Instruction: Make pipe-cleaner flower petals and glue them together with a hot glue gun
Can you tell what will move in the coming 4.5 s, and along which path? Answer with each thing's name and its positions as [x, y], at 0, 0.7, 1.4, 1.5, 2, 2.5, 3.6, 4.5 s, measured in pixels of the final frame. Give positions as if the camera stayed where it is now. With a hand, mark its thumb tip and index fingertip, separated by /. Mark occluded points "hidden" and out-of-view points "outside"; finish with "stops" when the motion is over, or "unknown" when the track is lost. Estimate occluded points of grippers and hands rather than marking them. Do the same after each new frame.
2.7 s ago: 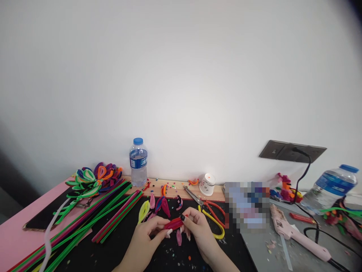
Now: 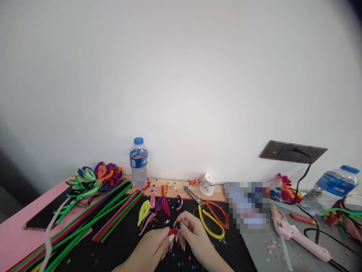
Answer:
red pipe-cleaner petal: [173, 233] [172, 235] [172, 240] [172, 240] hidden hidden hidden hidden
scissors with yellow and orange handles: [207, 210] [207, 210] [207, 210] [207, 210] [207, 210] [207, 210] [203, 209] [188, 224]
left hand: [173, 233]/[173, 250] [172, 237]/[169, 253] [164, 241]/[167, 251] [164, 241]/[167, 251] [170, 241]/[169, 256] [177, 236]/[171, 254] [164, 211]/[164, 226] [162, 211]/[163, 224]
right hand: [176, 224]/[177, 228] [173, 231]/[174, 248] [175, 231]/[180, 243] [175, 231]/[180, 243] [174, 229]/[176, 245] [179, 233]/[179, 246] [212, 219]/[209, 213] [187, 235]/[193, 230]

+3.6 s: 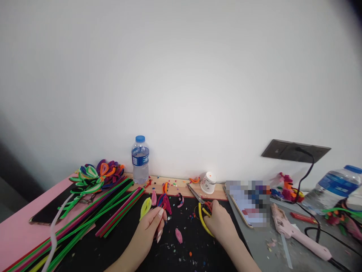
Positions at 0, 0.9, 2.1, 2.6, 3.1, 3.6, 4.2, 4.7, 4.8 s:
red pipe-cleaner petal: hidden hidden [161, 216] [159, 227] [159, 227] [158, 218] [156, 216] [152, 215] [152, 215]
scissors with yellow and orange handles: [204, 207] [190, 221] [188, 227] [189, 228] [191, 228] [188, 228] [185, 230] stops
left hand: [166, 209]/[165, 222] [163, 208]/[165, 221] [166, 212]/[166, 228] [167, 212]/[165, 227] [167, 212]/[168, 222] [164, 217]/[165, 210] [161, 212]/[165, 215] [164, 211]/[163, 218] [165, 210]/[163, 220]
right hand: [213, 217]/[210, 211] [188, 232]/[195, 227] [184, 233]/[194, 234] [186, 239]/[198, 236] [186, 239]/[198, 236] [183, 236]/[197, 241] [182, 239]/[193, 244] stops

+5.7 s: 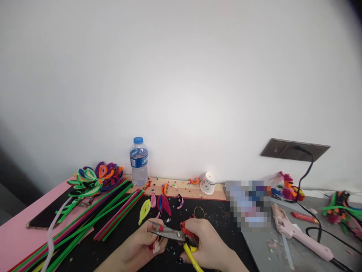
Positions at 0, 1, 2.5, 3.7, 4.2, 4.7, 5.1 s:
red pipe-cleaner petal: [157, 237] [156, 221] [150, 218] [151, 220] [151, 220] [156, 220] [163, 232]
scissors with yellow and orange handles: [186, 239] [183, 227] [184, 226] [184, 227] [185, 227] [197, 211] [200, 206]
left hand: [158, 235]/[162, 231] [160, 209]/[160, 212] [161, 213]/[158, 223] [163, 215]/[162, 222] [164, 215]/[162, 224] [167, 214]/[166, 218] [169, 215]/[168, 217]
right hand: [181, 256]/[190, 244] [183, 238]/[188, 230] [183, 234]/[186, 225] [183, 233]/[187, 230] [185, 231]/[191, 233] [201, 215]/[200, 211] [203, 209]/[201, 200]

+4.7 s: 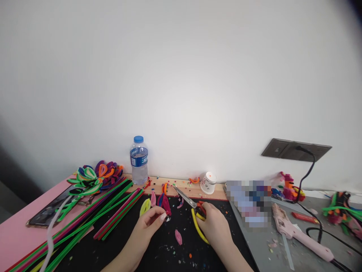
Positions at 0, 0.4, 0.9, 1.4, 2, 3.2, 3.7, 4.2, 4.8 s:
red pipe-cleaner petal: [156, 219] [163, 232] [173, 234] [178, 224] [179, 225] [178, 231] [177, 235] [178, 229] [178, 226]
left hand: [166, 213]/[166, 217] [169, 214]/[168, 217] [173, 224]/[168, 227] [173, 227]/[172, 236] [176, 230]/[171, 240] [179, 232]/[171, 243] [179, 234]/[171, 245] [178, 232]/[172, 244] [174, 227]/[167, 247]
right hand: [200, 214]/[200, 211] [203, 208]/[201, 199] [181, 236]/[182, 240] [183, 218]/[185, 222] [183, 219]/[188, 232] [186, 224]/[190, 238] [181, 226]/[184, 241] [184, 223]/[185, 238] [184, 224]/[187, 238]

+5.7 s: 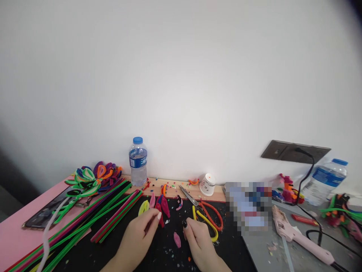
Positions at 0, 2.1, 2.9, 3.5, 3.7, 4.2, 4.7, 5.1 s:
green pipe cleaner: hidden [120, 187] [145, 239] [167, 241] [164, 240] [176, 246] [169, 231] [169, 243]
red pipe cleaner: hidden [126, 187] [150, 243] [176, 224] [180, 217] [177, 226] [172, 223] [172, 223]
left hand: [158, 214]/[158, 219] [128, 188]/[129, 187] [160, 210]/[158, 220] [168, 219]/[169, 221] [167, 216]/[166, 220] [169, 225]/[170, 236] [162, 212]/[160, 229] [170, 223]/[168, 225]
right hand: [186, 223]/[190, 239] [186, 222]/[189, 240] [185, 223]/[190, 240] [181, 231]/[183, 246] [185, 222]/[179, 224] [180, 229]/[176, 226] [185, 218]/[183, 231] [178, 223]/[181, 230]

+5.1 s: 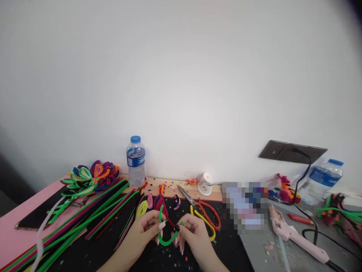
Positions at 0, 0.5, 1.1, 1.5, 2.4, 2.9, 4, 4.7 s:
green pipe cleaner: [166, 243] [168, 241] [169, 245] [169, 249] [168, 229] [165, 226] [148, 209] hidden
red pipe cleaner: [171, 224] [171, 224] [171, 224] [171, 224] [171, 224] hidden [172, 222] [161, 229]
left hand: [168, 223]/[165, 224] [172, 239]/[163, 243] [173, 245]/[165, 249] [171, 246]/[167, 251] [166, 230]/[172, 227] [167, 222]/[170, 223] [154, 208]/[157, 207] [165, 235]/[174, 227]
right hand: [176, 223]/[179, 229] [173, 228]/[176, 234] [171, 233]/[174, 235] [172, 230]/[175, 236] [177, 220]/[178, 229] [172, 227]/[175, 241] [181, 227]/[176, 228] [176, 238]/[169, 238]

